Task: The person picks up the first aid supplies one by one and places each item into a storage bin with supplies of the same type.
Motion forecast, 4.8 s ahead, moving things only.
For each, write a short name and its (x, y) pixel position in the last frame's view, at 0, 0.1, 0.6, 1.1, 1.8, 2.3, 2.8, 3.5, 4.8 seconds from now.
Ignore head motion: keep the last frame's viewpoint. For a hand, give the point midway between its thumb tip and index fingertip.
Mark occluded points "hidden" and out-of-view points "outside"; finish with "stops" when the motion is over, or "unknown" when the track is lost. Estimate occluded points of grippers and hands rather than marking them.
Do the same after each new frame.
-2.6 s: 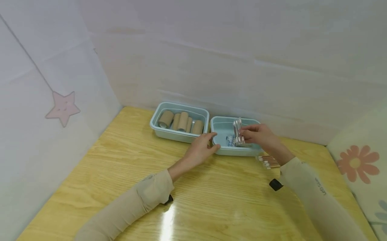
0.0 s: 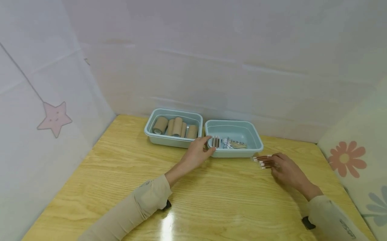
clear packet of brown cotton swabs: (268, 164) (268, 164) (270, 165) (273, 169) (259, 152) (236, 135) (217, 137) (216, 144) (216, 144)
right hand: (265, 164) (265, 165) (265, 168) (268, 172) (255, 151) (232, 135) (217, 136) (224, 138) (271, 158)

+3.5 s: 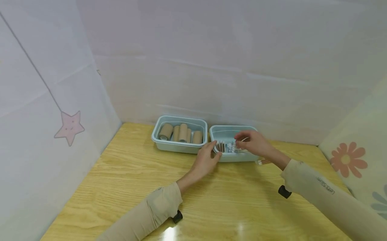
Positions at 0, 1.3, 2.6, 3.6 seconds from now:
right hand: (230, 142) (276, 160) (263, 163) (266, 169)

